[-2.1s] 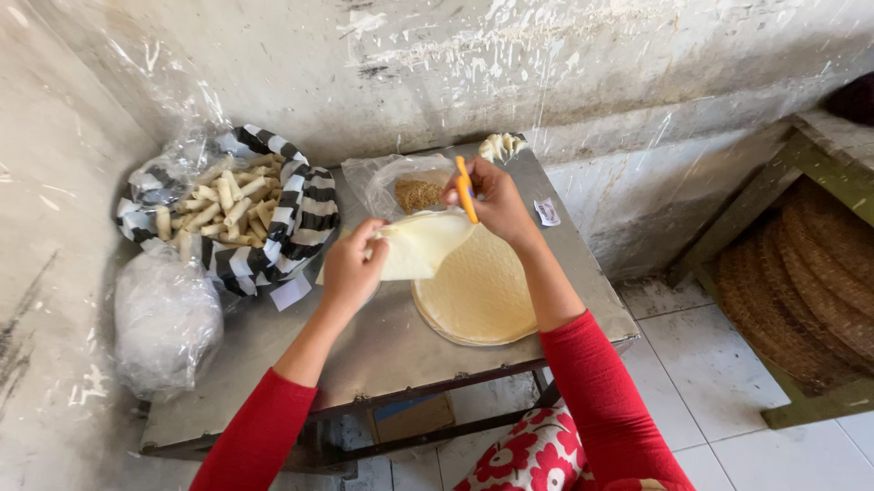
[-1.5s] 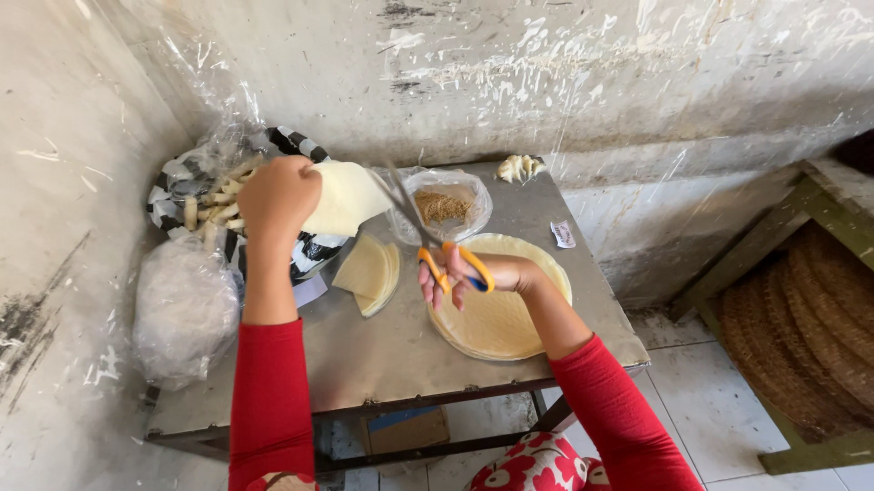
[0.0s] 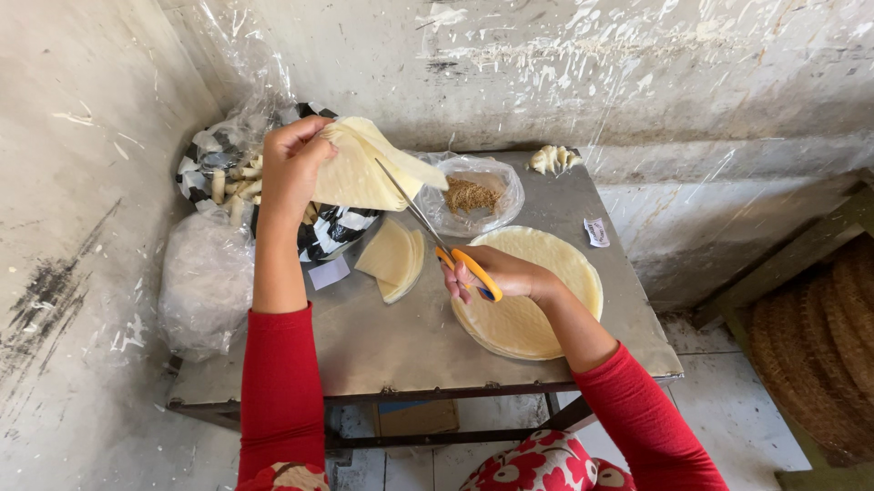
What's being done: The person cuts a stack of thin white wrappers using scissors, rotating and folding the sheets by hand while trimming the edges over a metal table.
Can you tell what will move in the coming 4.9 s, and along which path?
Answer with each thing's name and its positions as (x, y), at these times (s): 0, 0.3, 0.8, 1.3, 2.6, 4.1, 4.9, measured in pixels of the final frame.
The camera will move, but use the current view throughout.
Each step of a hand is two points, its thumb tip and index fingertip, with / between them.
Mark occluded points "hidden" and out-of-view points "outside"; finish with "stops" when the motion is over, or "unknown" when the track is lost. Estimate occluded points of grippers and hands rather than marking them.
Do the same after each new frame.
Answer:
folded wedge of thin wrappers: (366, 168) (365, 162) (373, 175) (364, 181) (386, 200) (391, 230) (371, 243)
left hand: (331, 145)/(342, 134) (324, 144)/(337, 129) (340, 158)/(355, 151) (338, 172)/(341, 129) (362, 213)/(397, 172) (379, 239)/(399, 204) (363, 238)/(390, 191)
right hand: (457, 266)/(456, 287) (454, 253)/(461, 280) (453, 265)/(457, 280) (470, 244)/(468, 285) (450, 270)/(462, 287) (451, 272)/(464, 284) (455, 282)/(465, 290)

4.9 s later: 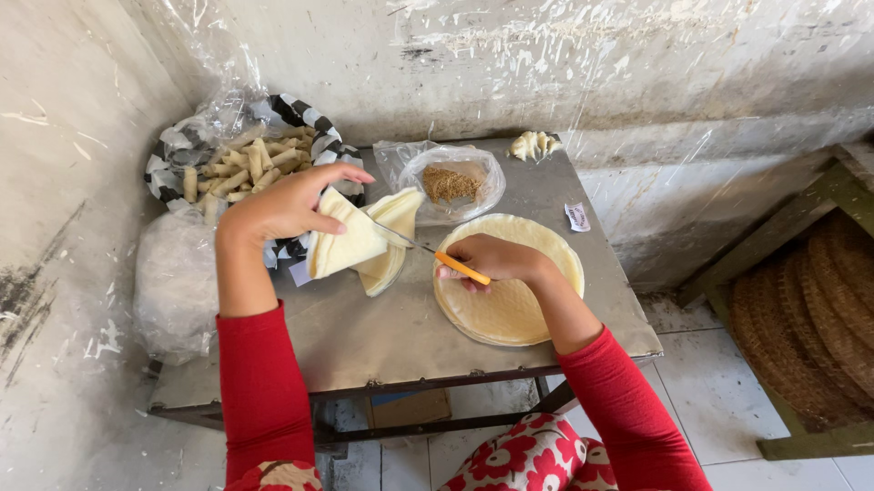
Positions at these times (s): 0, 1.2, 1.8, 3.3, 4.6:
orange-handled scissors: (432, 251) (525, 159) (522, 159) (517, 145) (431, 242)
folded wedge of thin wrappers: (350, 236) (468, 158) (461, 169) (447, 186) (347, 159)
left hand: (341, 231)/(367, 182) (469, 200)/(472, 145) (449, 171)/(454, 160) (437, 182)/(437, 180) (326, 125)/(334, 138)
right hand: (438, 272)/(449, 280) (475, 186)/(486, 180) (478, 183)/(484, 180) (480, 183)/(492, 182) (456, 267)/(440, 277)

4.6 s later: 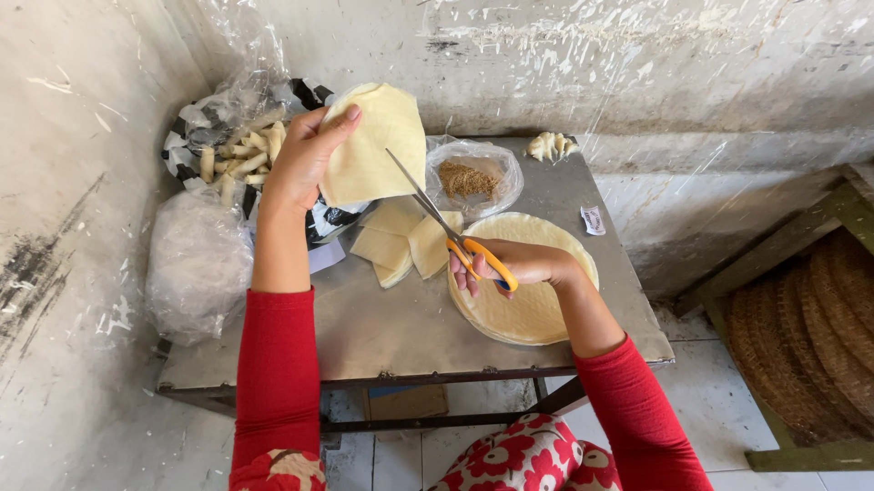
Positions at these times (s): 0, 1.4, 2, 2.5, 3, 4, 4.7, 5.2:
orange-handled scissors: (452, 236) (446, 228) (446, 229) (448, 231) (452, 225) (446, 235) (448, 237) (470, 207)
folded wedge of thin wrappers: (371, 147) (379, 151) (383, 164) (385, 171) (391, 161) (388, 203) (394, 209) (406, 229)
left hand: (355, 112)/(360, 126) (365, 123)/(347, 153) (375, 141)/(355, 165) (382, 150)/(367, 170) (392, 160)/(379, 85) (401, 202)/(398, 172) (402, 211)/(403, 178) (418, 233)/(427, 201)
right hand: (477, 263)/(457, 272) (453, 259)/(458, 261) (449, 259)/(459, 263) (451, 254)/(464, 268) (456, 251)/(464, 261) (453, 256)/(460, 271) (454, 258)/(459, 271) (480, 235)/(467, 247)

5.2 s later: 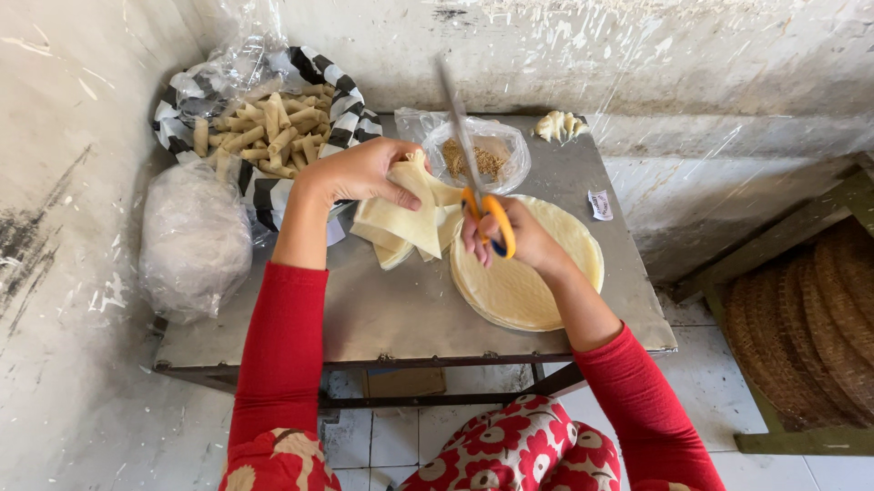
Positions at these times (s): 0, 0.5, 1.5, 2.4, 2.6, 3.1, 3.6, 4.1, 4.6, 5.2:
orange-handled scissors: (475, 187) (495, 167) (601, 133) (631, 132) (630, 134) (634, 134) (544, 209) (521, 209) (530, 197) (534, 193)
folded wedge of thin wrappers: (407, 209) (329, 201) (390, 225) stops
bunch of round thin wrappers: (526, 265) (526, 265) (526, 265) (526, 265) (530, 258) (528, 251) (539, 252) (527, 248) (541, 250) (544, 256)
left hand: (420, 214)/(429, 179) (350, 201)/(368, 166) (492, 330)/(511, 295) (502, 304)/(490, 301) (504, 316)/(496, 316) (520, 271)/(510, 273) (519, 237)/(511, 231) (529, 340)/(529, 307) (527, 258)/(526, 226) (527, 251)/(527, 239)
right hand: (485, 217)/(470, 229) (498, 193)/(481, 200) (583, 143)/(566, 157) (620, 133)/(592, 154) (620, 133)/(590, 153) (624, 133)/(595, 153) (527, 234)/(541, 219) (530, 250)/(539, 226) (535, 235)/(544, 220) (536, 238)/(545, 230)

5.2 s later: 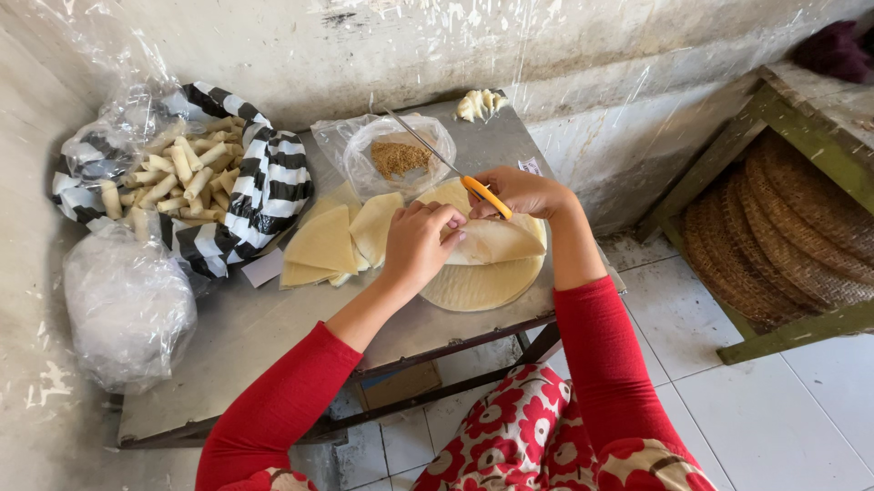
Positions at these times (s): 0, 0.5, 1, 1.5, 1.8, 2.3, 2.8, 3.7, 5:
bunch of round thin wrappers: (483, 235) (484, 235) (486, 234) (486, 231) (485, 232) (485, 232) (481, 231) (482, 225) (474, 217)
left hand: (464, 234)/(460, 222) (462, 235)/(454, 232) (463, 241)/(458, 239) (472, 285)/(469, 254) (470, 273)/(460, 249) (468, 236)/(447, 223) (454, 234)/(434, 208) (469, 241)/(459, 219) (439, 226)/(448, 214)
right hand: (472, 219)/(480, 209) (471, 222)/(476, 211) (473, 218)/(475, 203) (471, 222)/(472, 206) (472, 221)/(473, 208) (464, 204)/(463, 199) (467, 217)/(475, 192) (470, 190)/(482, 176) (471, 194)/(480, 169)

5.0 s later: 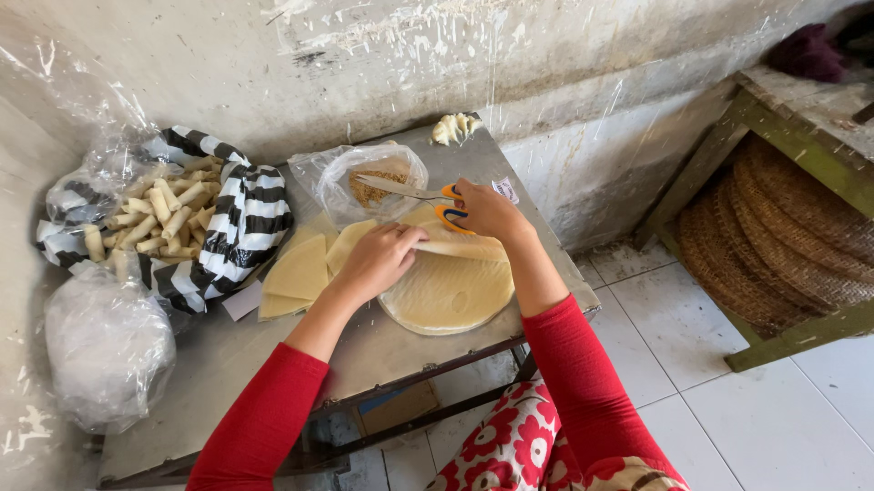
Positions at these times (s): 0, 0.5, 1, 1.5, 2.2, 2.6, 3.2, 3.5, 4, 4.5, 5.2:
orange-handled scissors: (437, 199) (435, 185) (426, 164) (435, 173) (465, 143) (445, 145) (456, 135) (453, 135) (365, 241) stops
bunch of round thin wrappers: (451, 239) (437, 225) (405, 225) (419, 209) (420, 206) (414, 204) (409, 207) (382, 199) (208, 149) (167, 152) (191, 165)
left hand: (413, 250)/(420, 239) (415, 233)/(405, 214) (401, 222)/(374, 203) (437, 244)/(435, 240) (326, 200)/(368, 184) (361, 202)/(388, 186) (406, 221)/(402, 206) (378, 203)/(376, 193) (176, 151)/(178, 132) (129, 155)/(142, 133) (169, 173)/(170, 143)
right hand: (446, 217)/(454, 191) (450, 208)/(458, 179) (420, 187)/(438, 193) (428, 186)/(433, 204) (437, 195)/(437, 155) (431, 192)/(432, 161) (433, 172)/(448, 158) (432, 162)/(449, 154) (399, 259)/(386, 289) (402, 261)/(389, 289) (400, 260)/(393, 291)

